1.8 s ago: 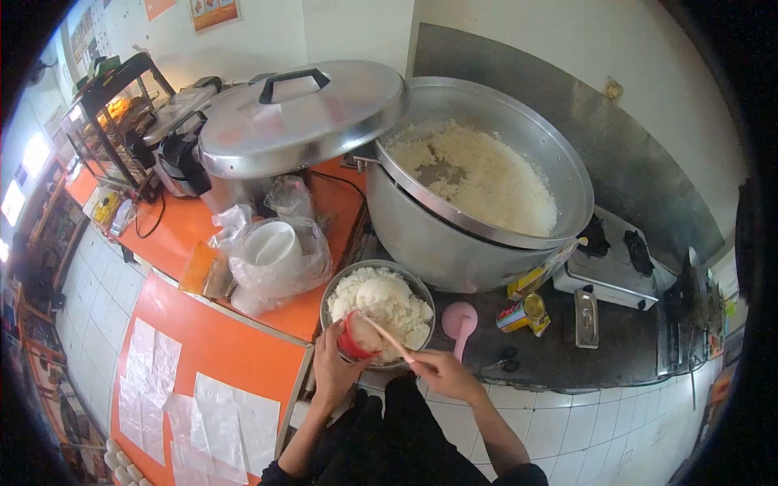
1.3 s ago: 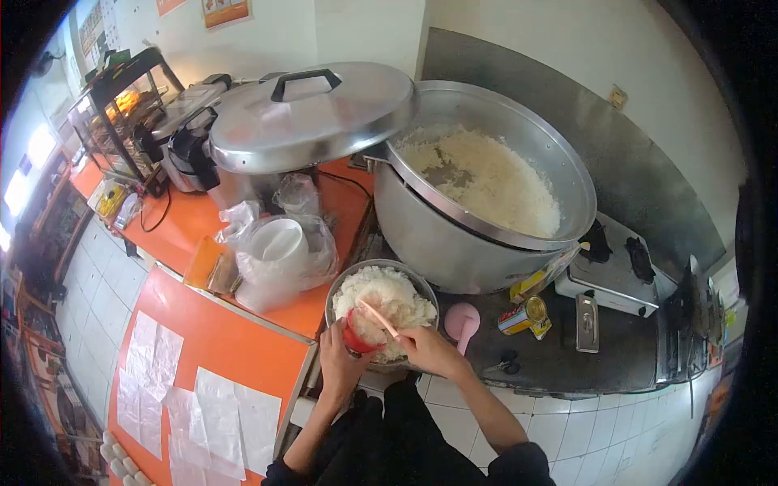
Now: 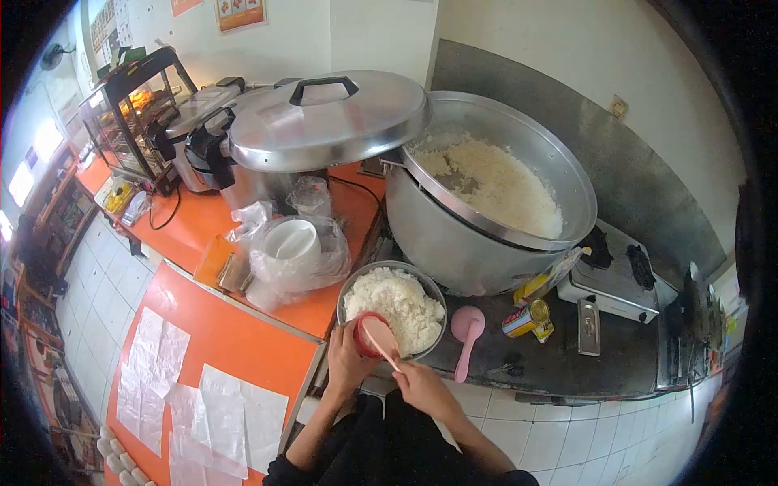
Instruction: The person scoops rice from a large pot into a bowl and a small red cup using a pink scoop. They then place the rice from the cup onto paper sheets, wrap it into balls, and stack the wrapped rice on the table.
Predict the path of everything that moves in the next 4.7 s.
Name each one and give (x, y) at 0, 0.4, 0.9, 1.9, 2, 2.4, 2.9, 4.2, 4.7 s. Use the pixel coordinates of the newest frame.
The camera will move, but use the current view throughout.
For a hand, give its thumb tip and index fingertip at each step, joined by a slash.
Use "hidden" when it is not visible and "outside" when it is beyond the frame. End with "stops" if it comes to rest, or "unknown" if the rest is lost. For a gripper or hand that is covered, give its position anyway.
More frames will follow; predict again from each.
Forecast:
small red cup: (370, 335) (370, 332) (380, 318) (267, 407) (248, 420) (218, 440) (194, 441) (292, 369) (357, 295)
pale pink rice paddle: (381, 341) (385, 334) (395, 321) (285, 376) (266, 363) (202, 422) (176, 433) (377, 331) (428, 297)
translucent wrapping paper sheet: (191, 456) (191, 456) (191, 456) (191, 456) (191, 456) (191, 456) (203, 485) stops
molded rice ball: (371, 333) (372, 327) (378, 315) (270, 393) (255, 404) (231, 426) hidden (205, 421) (205, 421)
left hand: (385, 353)/(357, 319) (393, 351)/(357, 318) (402, 325)/(364, 312) (299, 397)/(241, 412) (279, 415)/(227, 426) (238, 450)/(200, 451) outside (310, 389)/(274, 359) (367, 318)/(359, 269)
right hand: (397, 371)/(395, 351) (403, 371)/(402, 348) (409, 360)/(406, 335) (325, 392)/(303, 376) (297, 390)/(286, 388) (228, 423)/(221, 442) (201, 448)/(183, 423) (376, 374)/(375, 363) (439, 318)/(430, 321)

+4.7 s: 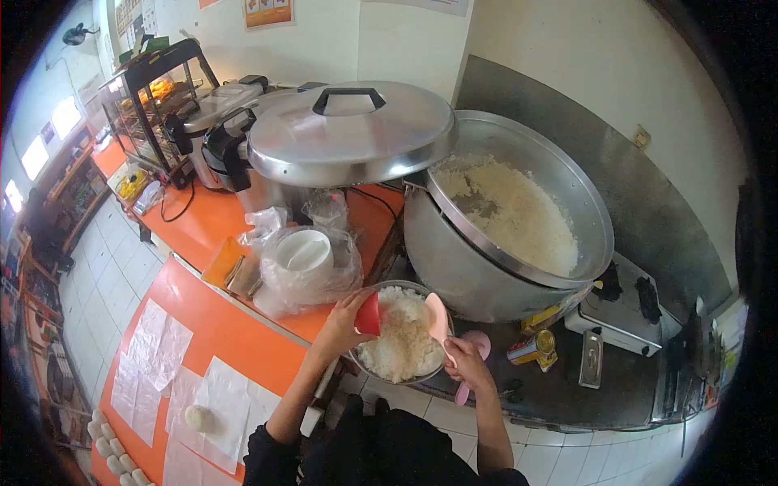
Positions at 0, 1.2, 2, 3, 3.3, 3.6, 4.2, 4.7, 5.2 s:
small red cup: (367, 316) (372, 330) (374, 342) (324, 351) (240, 393) (172, 448) outside outside (150, 475)
pale pink rice paddle: (438, 322) (389, 338) (410, 327) (357, 333) (254, 391) (178, 446) (146, 419) (142, 397) (184, 357)
molded rice ball: hidden hidden (379, 339) (326, 347) (240, 389) (166, 444) hidden hidden hidden
left hand: (376, 339)/(372, 290) (386, 350)/(364, 310) (395, 354)/(356, 324) (357, 358)/(295, 343) (279, 393)/(213, 387) (203, 448)/(152, 440) outside outside/(175, 485) (158, 475)/(141, 473)
right hand: (447, 344)/(438, 346) (408, 370)/(403, 356) (423, 358)/(417, 344) (391, 375)/(376, 355) (311, 407)/(281, 391) (230, 451)/(199, 445) (172, 435)/(168, 431) (168, 419)/(163, 409) (212, 395)/(208, 374)

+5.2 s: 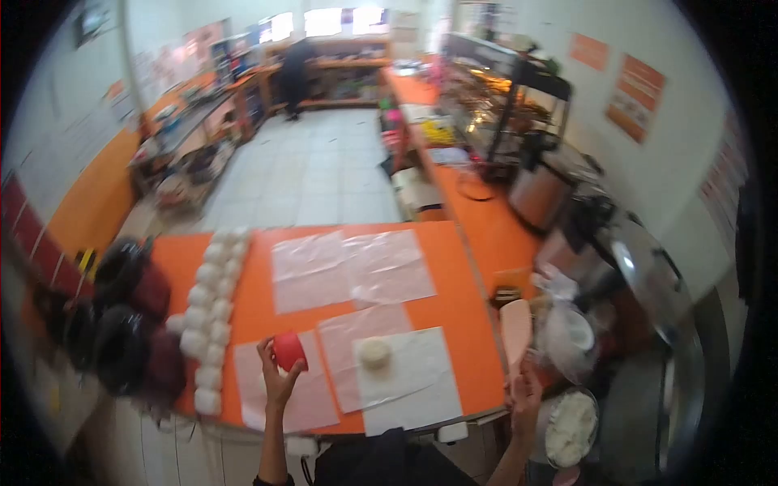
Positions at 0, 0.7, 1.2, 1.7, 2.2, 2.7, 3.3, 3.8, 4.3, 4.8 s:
small red cup: (289, 351) (536, 380) (574, 418) (572, 432) (578, 434) (573, 432) (576, 432) (575, 430) (572, 427) (579, 413)
pale pink rice paddle: (515, 334) (549, 369) (601, 471) (578, 464) (574, 450) (600, 430) (578, 443) (576, 442) (573, 437) (586, 420)
molded rice ball: hidden hidden hidden hidden hidden (570, 431) (571, 433) (570, 431) (566, 426) (552, 405)
left hand: (306, 363)/(274, 338) (522, 397)/(532, 370) (559, 438)/(588, 403) (561, 448)/(583, 419) (566, 450)/(587, 416) (563, 448)/(579, 414) (567, 451)/(581, 416) (566, 449)/(578, 418) (566, 446)/(578, 413) (575, 431)/(583, 397)
right hand: (517, 378)/(516, 360) (576, 424)/(568, 396) outside/(591, 485) (574, 477)/(566, 477) (563, 463)/(566, 457) (597, 450)/(594, 447) (573, 467)/(571, 460) (562, 466)/(566, 456) (563, 466)/(568, 455) (565, 455)/(582, 436)

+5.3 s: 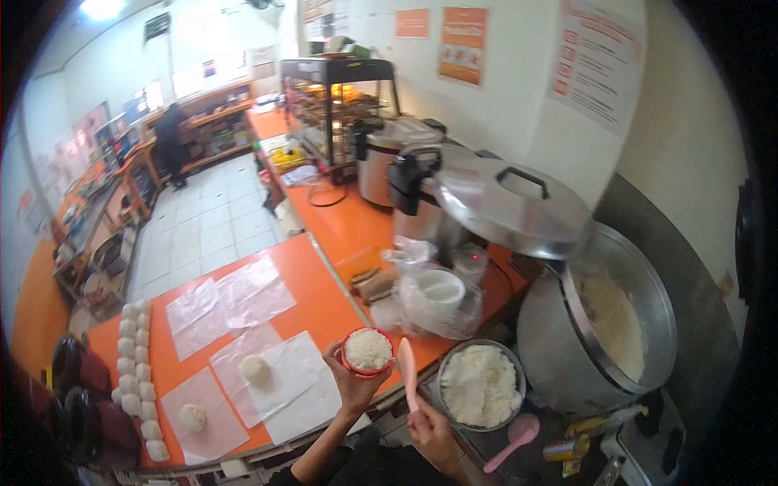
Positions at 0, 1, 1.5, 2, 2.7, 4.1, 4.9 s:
small red cup: (367, 352) (167, 351) (192, 308) (187, 296) (400, 371) (477, 374) (480, 375)
pale pink rice paddle: (408, 371) (230, 340) (295, 336) (306, 338) (534, 396) (518, 383) (495, 381)
molded rice ball: (367, 350) (168, 348) (181, 330) (193, 315) stops
left hand: (392, 367)/(346, 343) (155, 359)/(163, 344) (198, 309)/(184, 302) (193, 295)/(183, 290) (399, 394)/(399, 353) (479, 396)/(477, 356) (473, 396)/(481, 357)
right hand: (414, 411)/(413, 393) (244, 369)/(244, 355) (300, 365)/(308, 356) (310, 369)/(317, 359) (522, 425)/(527, 415) (530, 405)/(527, 396) (496, 408)/(492, 403)

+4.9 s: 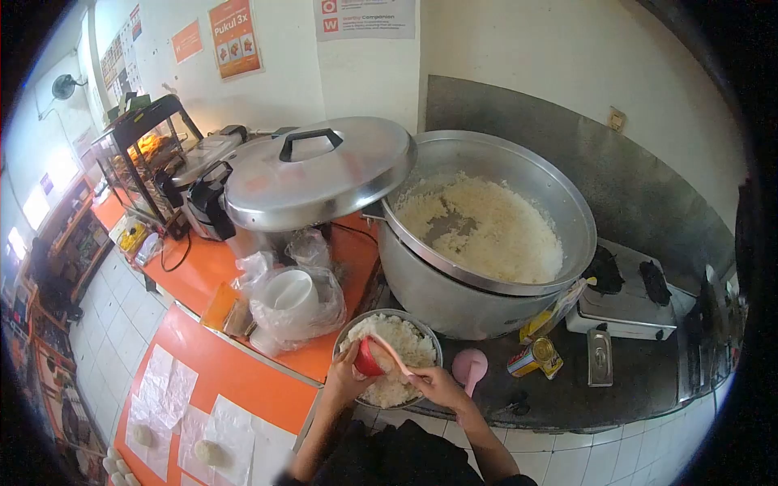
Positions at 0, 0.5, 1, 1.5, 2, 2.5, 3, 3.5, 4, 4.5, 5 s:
small red cup: (371, 357) (366, 359) (365, 362) (366, 369) (355, 356) (330, 365) (214, 426) (175, 437) (149, 385) (146, 375) (220, 382)
pale pink rice paddle: (391, 354) (384, 361) (389, 356) (387, 362) (382, 357) (341, 368) (231, 397) (150, 427) (133, 369) (130, 357) (200, 372)
molded rice ball: (381, 355) (375, 354) (375, 359) (372, 365) (359, 352) (293, 388) (223, 419) (182, 431) (169, 404) (160, 385) (160, 385)
left hand: (378, 379)/(359, 339) (375, 379)/(356, 347) (375, 382)/(354, 347) (381, 386)/(351, 350) (376, 370)/(332, 344) (356, 368)/(302, 360) (244, 431)/(189, 423) (186, 469)/(154, 460) outside/(218, 485) outside/(239, 484) outside
right hand: (410, 379)/(404, 374) (395, 389)/(391, 377) (412, 381)/(407, 373) (419, 384)/(408, 371) (412, 391)/(405, 371) (367, 413)/(361, 380) (265, 413)/(249, 424) (176, 420)/(171, 435) (150, 390)/(145, 372) (148, 384)/(145, 362) (221, 388)/(213, 365)

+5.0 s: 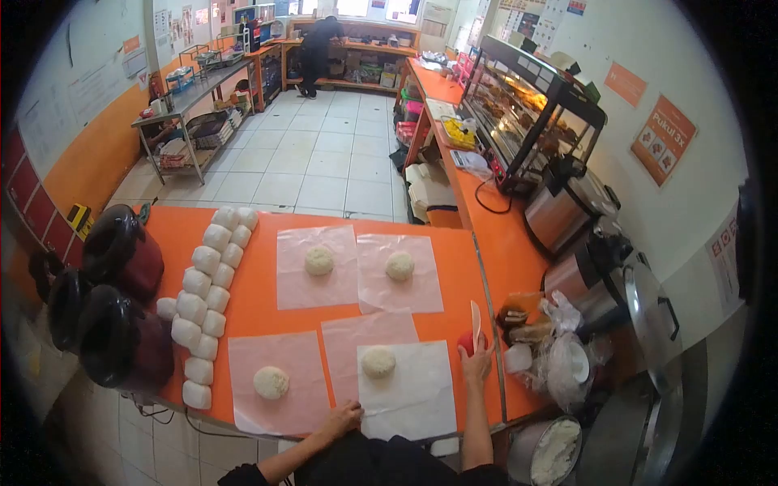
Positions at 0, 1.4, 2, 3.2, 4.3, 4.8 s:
pale pink rice paddle: (475, 324) (449, 354) stops
translucent wrapping paper sheet: (371, 362) (367, 370) (371, 364) (361, 377) (363, 385) (369, 393)
molded rice ball: (378, 362) (378, 362) (378, 362) (366, 382) (368, 387) (370, 398)
left hand: (358, 419)/(361, 413) (332, 390)/(328, 391) (337, 378)/(334, 370) (340, 364)/(341, 357) (355, 393)/(350, 381) (353, 411)/(351, 403)
right hand: (464, 347)/(484, 331) (411, 390)/(410, 390) (397, 372)/(409, 371) (384, 384)/(386, 382) (386, 378)/(377, 368) (390, 401)/(387, 393)

